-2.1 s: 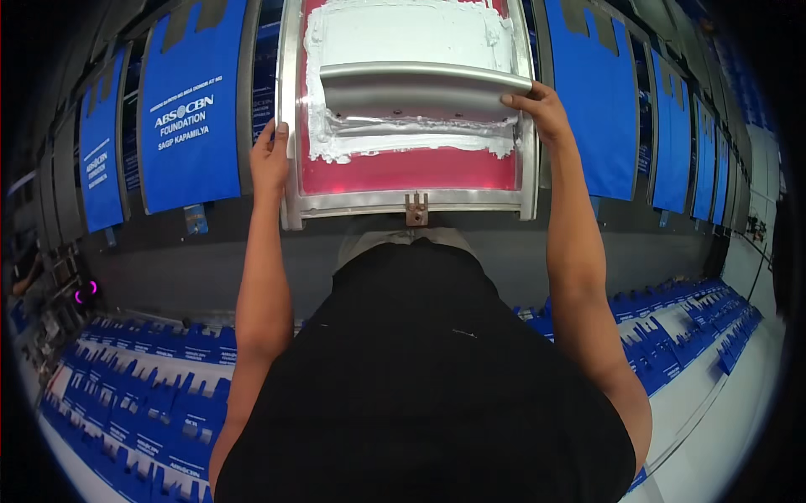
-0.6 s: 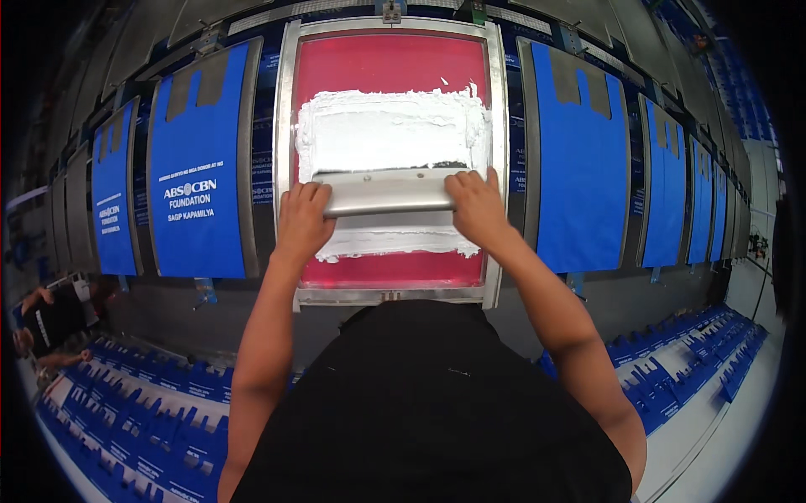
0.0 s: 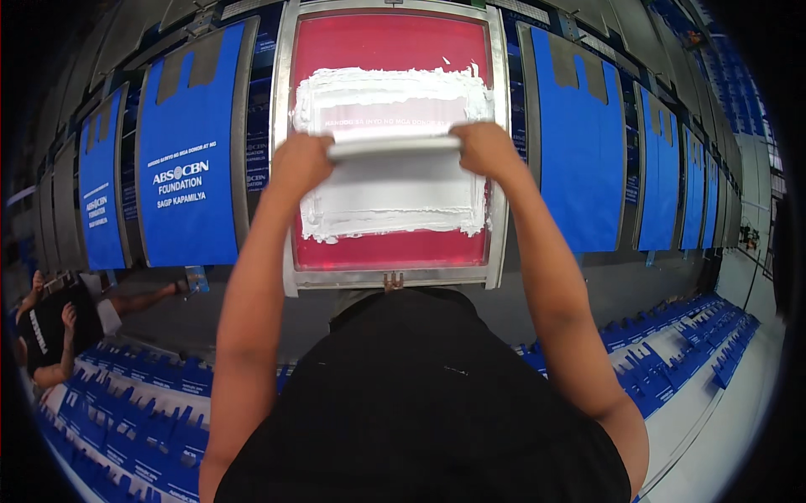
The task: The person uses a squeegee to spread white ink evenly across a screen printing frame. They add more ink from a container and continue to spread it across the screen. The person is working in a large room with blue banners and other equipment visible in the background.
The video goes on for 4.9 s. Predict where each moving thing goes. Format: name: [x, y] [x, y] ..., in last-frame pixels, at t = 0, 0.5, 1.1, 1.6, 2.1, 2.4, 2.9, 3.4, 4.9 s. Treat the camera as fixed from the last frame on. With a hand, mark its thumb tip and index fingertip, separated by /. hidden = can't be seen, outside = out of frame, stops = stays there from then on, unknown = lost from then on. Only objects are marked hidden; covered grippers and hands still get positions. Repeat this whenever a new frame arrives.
metal squeegee: [394, 147] [392, 113] [393, 117] [393, 113] [398, 162] [392, 115] [391, 128] [404, 214] [377, 59]
left hand: [328, 161]/[325, 152] [323, 123]/[322, 109] [335, 132]/[333, 121] [333, 129]/[329, 117] [320, 174]/[323, 165] [331, 128]/[331, 115] [331, 147]/[328, 135] [323, 227]/[326, 219] [400, 319]/[403, 329]
right hand: [469, 153]/[455, 141] [472, 124]/[457, 110] [460, 126]/[451, 114] [467, 119]/[455, 108] [482, 171]/[465, 157] [463, 118]/[447, 105] [467, 134]/[455, 125] [488, 219]/[474, 204] [436, 53]/[410, 40]

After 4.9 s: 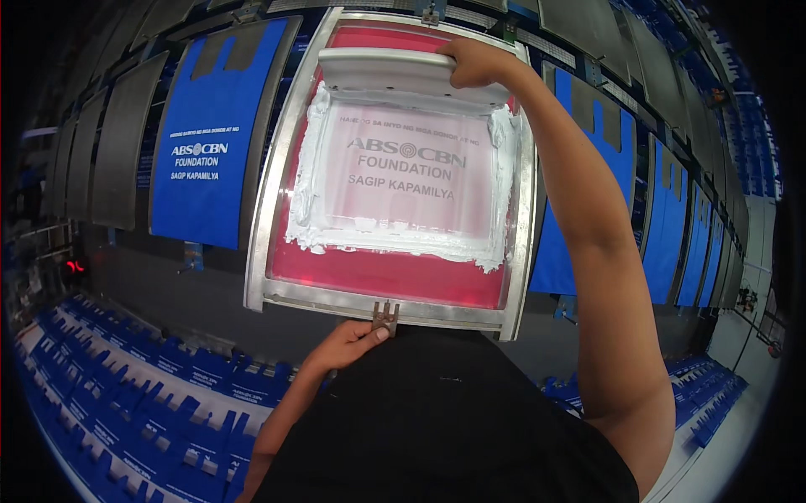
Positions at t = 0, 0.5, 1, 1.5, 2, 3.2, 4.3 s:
aluminium printing frame with red screen: [403, 161] [409, 154] [409, 158] [410, 156] [403, 159] [623, 246] [590, 211]
metal squeegee: [405, 75] [406, 93] [401, 113] [419, 248] [514, 179] [671, 312] [650, 246]
left hand: [385, 331]/[386, 343] [394, 326]/[391, 341] [393, 325]/[389, 342] [392, 311]/[386, 330] [374, 302]/[360, 309] [583, 268]/[571, 233] [524, 241]/[512, 223]
right hand: [462, 78]/[439, 62] [462, 107]/[441, 88] [455, 130]/[436, 111] [466, 273]/[455, 245] [519, 201]/[515, 192] [670, 331]/[664, 319] [651, 266]/[643, 254]

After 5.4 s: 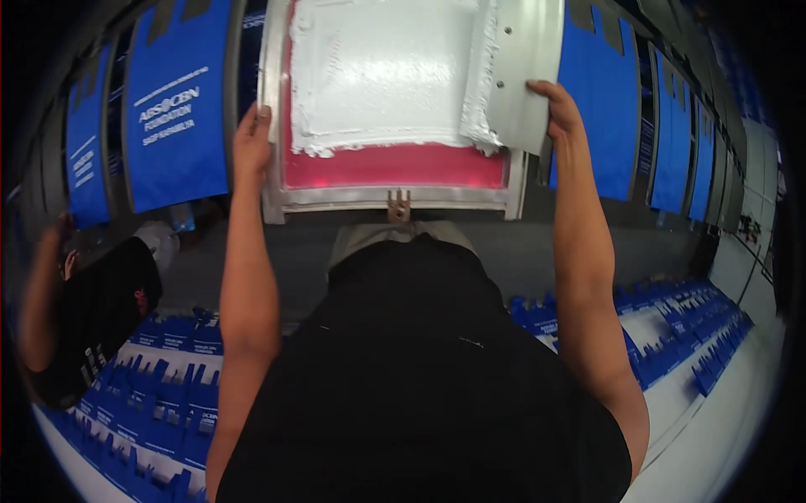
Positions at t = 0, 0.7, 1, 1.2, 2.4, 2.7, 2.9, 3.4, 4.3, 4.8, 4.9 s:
metal squeegee: [523, 69] [519, 69] [533, 60] [478, 38] [406, 36] [388, 52] [341, 67] [395, 47] [406, 146] [401, 138] [399, 69]
left hand: [267, 107]/[262, 105] [273, 110]/[268, 104] [291, 122]/[265, 108] [387, 231]/[380, 223] [326, 52]/[335, 30] [360, 134]/[344, 100] [354, 150]/[329, 127] [344, 107]/[337, 83] [330, 165]/[331, 142] [330, 157]/[335, 137] [329, 81]/[331, 68]
right hand: [530, 83]/[517, 79] [528, 89]/[514, 82] [540, 88]/[532, 76] [510, 75]/[505, 56] [496, 48]/[476, 27] [453, 1]/outside [366, 3]/[346, 10] [467, 8]/[441, 4] [493, 162]/[478, 139] [477, 159]/[466, 136] [474, 82]/[461, 65]

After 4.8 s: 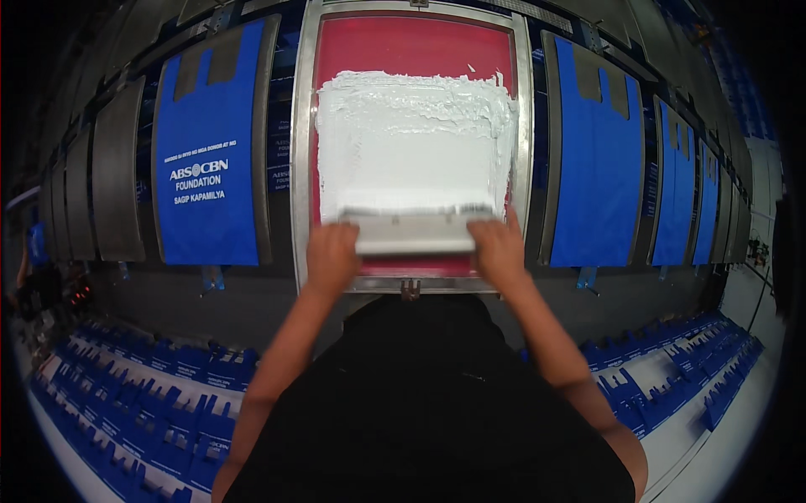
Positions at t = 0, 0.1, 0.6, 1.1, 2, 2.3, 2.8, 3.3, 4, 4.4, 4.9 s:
metal squeegee: [414, 233] [413, 162] [414, 237] [412, 247] [409, 101] [410, 248] [407, 77] [400, 71] [411, 233] [413, 232] [417, 184]
left hand: [350, 248]/[355, 232] [348, 173]/[349, 160] [350, 245]/[356, 227] [347, 257]/[353, 242] [352, 121]/[342, 105] [345, 245]/[349, 232] [348, 82]/[332, 60] [415, 304]/[412, 311] [417, 303]/[415, 322] [406, 289]/[401, 302] [284, 210]/[278, 202]
right hand: [483, 247]/[473, 228] [482, 172]/[470, 154] [483, 243]/[472, 227] [488, 259]/[472, 241] [484, 136]/[471, 119] [486, 249]/[471, 230] [490, 87]/[471, 73] [464, 81]/[447, 62] [464, 239]/[446, 218] [486, 240]/[484, 217] [490, 190]/[491, 177]

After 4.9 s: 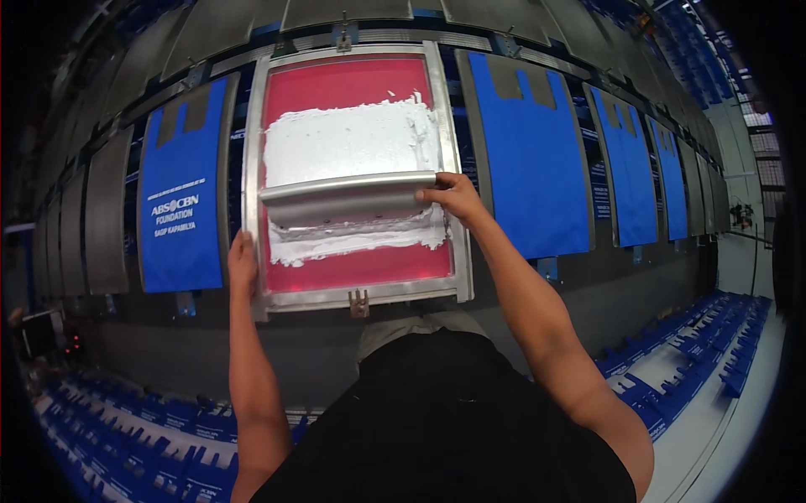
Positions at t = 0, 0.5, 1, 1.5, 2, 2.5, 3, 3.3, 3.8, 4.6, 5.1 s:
aluminium printing frame with red screen: [354, 174] [537, 176] [536, 184] [538, 187] [534, 188] [537, 184] stops
metal squeegee: [356, 201] [561, 216] [551, 212] [550, 199] [545, 203] [549, 220] [575, 229] [548, 165] [561, 256] stops
left hand: [245, 235]/[242, 232] [452, 228]/[435, 214] [467, 234]/[454, 225] [469, 221]/[451, 216] [465, 227]/[447, 222] [475, 229]/[456, 222] [536, 227]/[539, 217] [511, 182]/[515, 163] [524, 279]/[529, 259] [518, 260]/[524, 243] [523, 262]/[527, 246]
right hand: [422, 197]/[425, 187] [620, 231]/[616, 214] [603, 215]/[598, 205] [602, 203]/[596, 194] [596, 207]/[591, 200] [601, 224]/[597, 214] [606, 235]/[599, 225] [583, 176]/[576, 166] [599, 260]/[592, 249] [596, 246]/[587, 234] [598, 252]/[588, 238]

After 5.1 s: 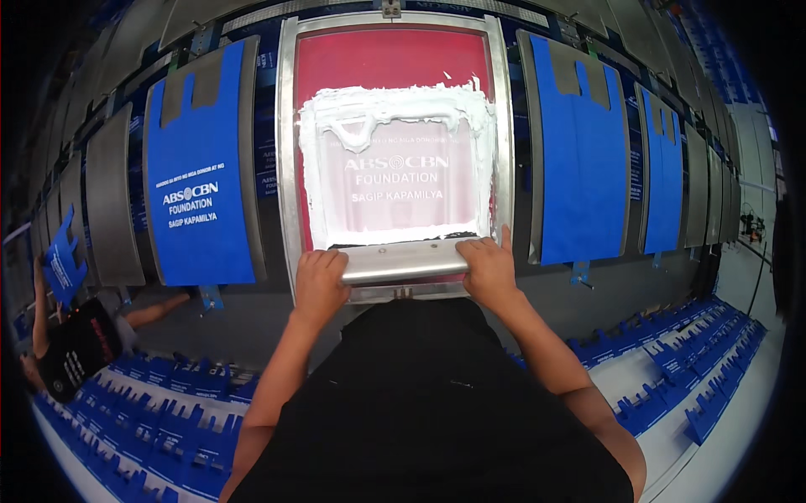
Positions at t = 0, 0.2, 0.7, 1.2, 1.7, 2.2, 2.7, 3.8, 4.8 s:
aluminium printing frame with red screen: [395, 151] [395, 151] [395, 151] [395, 151] [397, 151] [402, 155] [396, 154] [546, 164] [540, 159]
metal squeegee: [403, 259] [396, 154] [402, 226] [377, 80] [375, 86] [405, 271] [408, 218] [577, 201] [569, 189]
left hand: [339, 266]/[340, 248] [336, 171]/[330, 157] [338, 237]/[341, 219] [321, 139]/[301, 122] [410, 311]/[408, 324] [412, 308]/[411, 325] [385, 294]/[374, 294] [486, 220]/[473, 212] [487, 205]/[467, 199]
right hand: [476, 256]/[460, 236] [470, 164]/[455, 147] [474, 224]/[462, 211] [480, 86]/[456, 68] [431, 86]/[412, 68] [449, 274]/[433, 260] [480, 231]/[483, 212] [619, 211]/[616, 198] [611, 198]/[608, 185]

